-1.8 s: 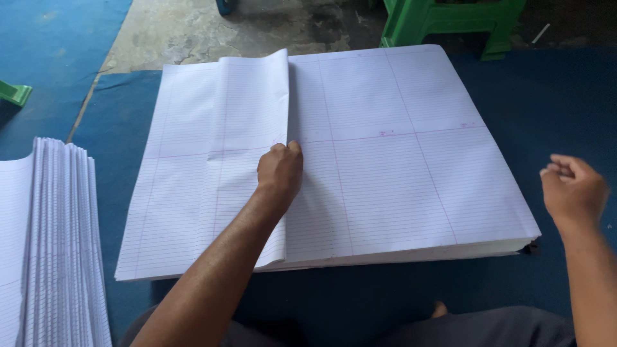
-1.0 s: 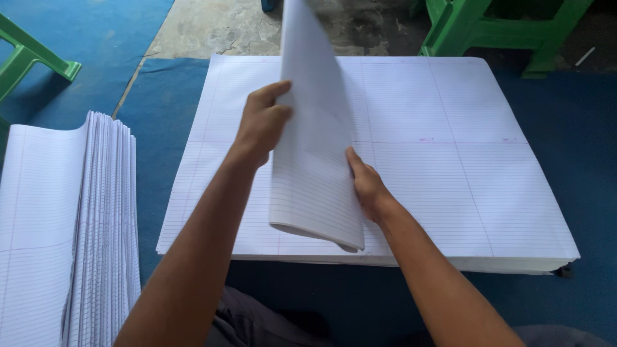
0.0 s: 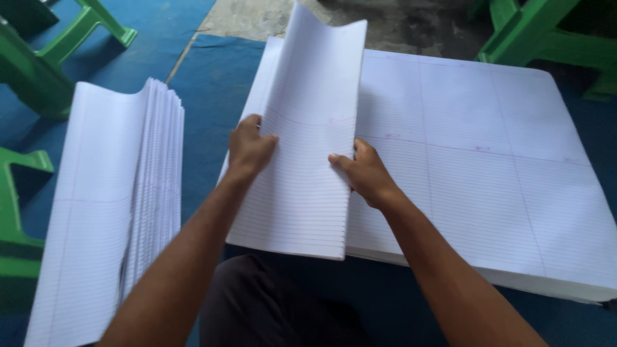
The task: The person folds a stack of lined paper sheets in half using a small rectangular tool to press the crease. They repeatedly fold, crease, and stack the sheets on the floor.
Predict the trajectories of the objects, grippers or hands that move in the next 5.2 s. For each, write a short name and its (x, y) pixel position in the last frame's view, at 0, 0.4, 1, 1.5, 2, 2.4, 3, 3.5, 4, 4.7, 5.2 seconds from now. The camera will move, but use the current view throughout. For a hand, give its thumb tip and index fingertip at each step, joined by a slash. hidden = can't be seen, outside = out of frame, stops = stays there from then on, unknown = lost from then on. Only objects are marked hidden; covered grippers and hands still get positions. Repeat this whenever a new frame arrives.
folded bundle of lined paper: (304, 140) (203, 143) (117, 197) (129, 211) (132, 213) (131, 211) (104, 202) stops
bunch of large lined paper sheets: (426, 154) (426, 154) (426, 154) (426, 154) (426, 154) (426, 154) (426, 154) (426, 154) (426, 154) (405, 159) (409, 162)
left hand: (273, 137)/(261, 121) (176, 142)/(160, 128) (95, 205)/(81, 195) (116, 215)/(97, 206) (114, 221)/(106, 206) (105, 218)/(88, 192) (256, 184)/(267, 173) (345, 203)/(351, 193) (390, 222)/(396, 211) (454, 284)/(457, 247) (455, 282)/(456, 248)
right hand: (330, 157)/(335, 153) (241, 154)/(249, 144) (161, 215)/(179, 189) (173, 231)/(198, 201) (160, 248)/(198, 199) (181, 208)/(201, 184) (310, 170)/(317, 148) (440, 207)/(442, 197) (539, 240)/(544, 234) (543, 259)/(565, 262) (571, 257)/(576, 257)

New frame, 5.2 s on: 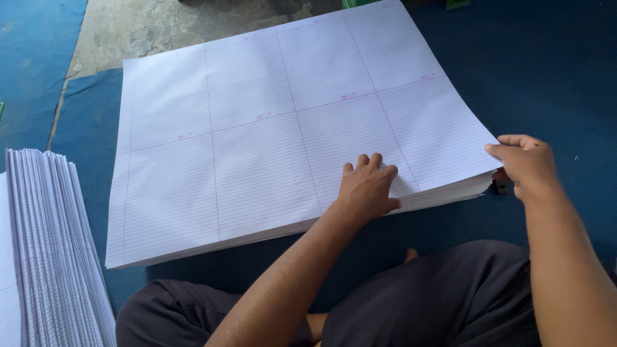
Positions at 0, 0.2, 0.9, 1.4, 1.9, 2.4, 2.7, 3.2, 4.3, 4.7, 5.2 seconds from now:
bunch of large lined paper sheets: (297, 116) (296, 114) (300, 113) (305, 109) (309, 104) (313, 103) (313, 103) (308, 110) stops
left hand: (399, 208)/(392, 177) (399, 185)/(392, 176) (432, 122)/(423, 126) (416, 91)/(416, 101) (398, 75)/(400, 85) (385, 72)/(387, 83) (384, 68)/(386, 75) (429, 69)/(393, 73) (422, 89)/(405, 60) (436, 71)/(418, 72) (433, 73)/(418, 71)
right hand: (490, 145)/(495, 144) (493, 154)/(494, 164) (479, 166)/(495, 180) (476, 186)/(488, 191) (486, 193)/(503, 198) (491, 197)/(499, 198) stops

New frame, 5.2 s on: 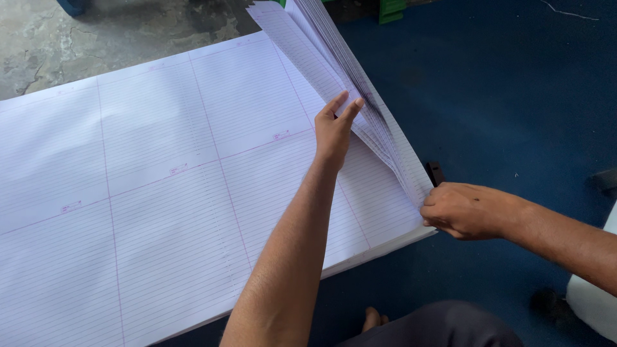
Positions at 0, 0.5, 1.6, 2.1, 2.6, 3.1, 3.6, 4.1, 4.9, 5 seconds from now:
left hand: (360, 99)/(347, 94) (359, 102)/(347, 96) (356, 106)/(339, 93) (359, 99)/(357, 101) (360, 101)/(356, 100) (359, 102)/(357, 103) (360, 102)/(361, 105) (355, 108)/(358, 109) (347, 96)/(311, 95) (343, 93)/(308, 98)
right hand: (429, 225)/(434, 226) (431, 226)/(433, 225) (432, 227)/(433, 227) (432, 226)/(434, 227) (432, 226)/(432, 227) (431, 227)/(435, 228) (433, 226)/(434, 227) (429, 228)/(442, 227) (401, 136)/(404, 143) (405, 134)/(404, 138)

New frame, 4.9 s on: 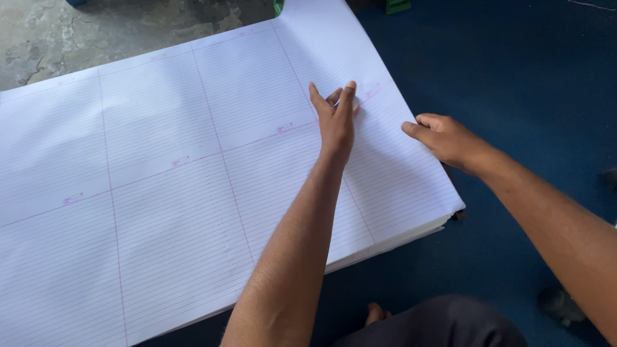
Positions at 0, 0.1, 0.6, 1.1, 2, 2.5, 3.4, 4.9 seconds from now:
bunch of large lined paper sheets: (223, 154) (223, 154) (224, 153) (223, 155) (219, 155) (197, 158) (171, 168) (172, 167)
left hand: (351, 85)/(313, 85) (346, 83)/(311, 88) (355, 95)/(358, 99) (338, 75)/(331, 86) (159, 157)/(159, 158) (115, 170)/(116, 169) (68, 199)/(61, 199) (65, 201)/(63, 200)
right hand: (405, 127)/(408, 135) (409, 125)/(408, 130) (415, 133)/(420, 143) (338, 128)/(347, 125) (262, 158)/(270, 139) (242, 157)/(260, 114) (225, 164)/(240, 116) (244, 142)/(249, 107)

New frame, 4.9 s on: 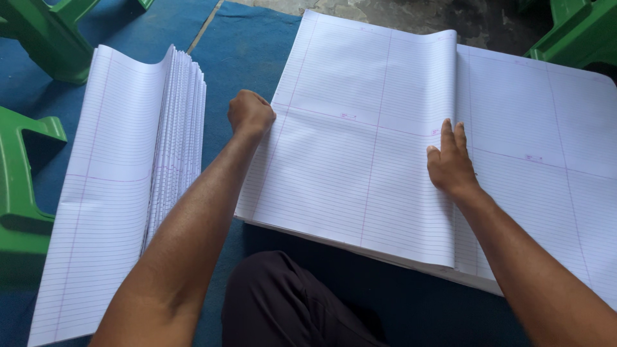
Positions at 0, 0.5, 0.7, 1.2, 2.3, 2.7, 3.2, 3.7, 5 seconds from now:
bunch of large lined paper sheets: (359, 133) (361, 133) (358, 132) (347, 129) (331, 126) (331, 125) (335, 124) (338, 124) (344, 129)
small dark rectangular creasing tool: hidden hidden hidden hidden (614, 310) (612, 309) outside (521, 138) (456, 116)
left hand: (270, 113)/(270, 111) (305, 125)/(291, 121) (319, 140)/(308, 114) (323, 133)/(345, 107) (328, 152)/(320, 108) (328, 151)/(320, 108) (336, 151)/(327, 107) (345, 149)/(339, 105) (347, 156)/(340, 111)
right hand: (431, 147)/(450, 122) (438, 138)/(454, 125) (458, 149)/(485, 129) (558, 199)/(572, 185) (608, 299)/(613, 289) (600, 313)/(614, 292) outside (483, 166)/(471, 135) (440, 143)/(426, 129)

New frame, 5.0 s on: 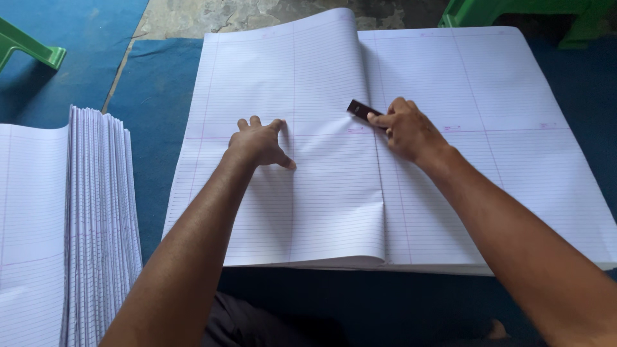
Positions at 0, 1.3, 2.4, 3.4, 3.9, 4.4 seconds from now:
bunch of large lined paper sheets: (287, 143) (285, 149) (286, 136) (280, 129) stops
small dark rectangular creasing tool: (371, 116) (366, 41) (361, 115) (371, 226) (387, 207) (472, 139)
left hand: (296, 171)/(280, 125) (294, 186)/(277, 136) (292, 168)/(278, 121) (291, 155)/(275, 113) stops
right hand: (385, 134)/(369, 123) (375, 60)/(366, 43) (382, 128)/(361, 116) (410, 237)/(368, 225) (420, 217)/(392, 210) (478, 161)/(478, 143)

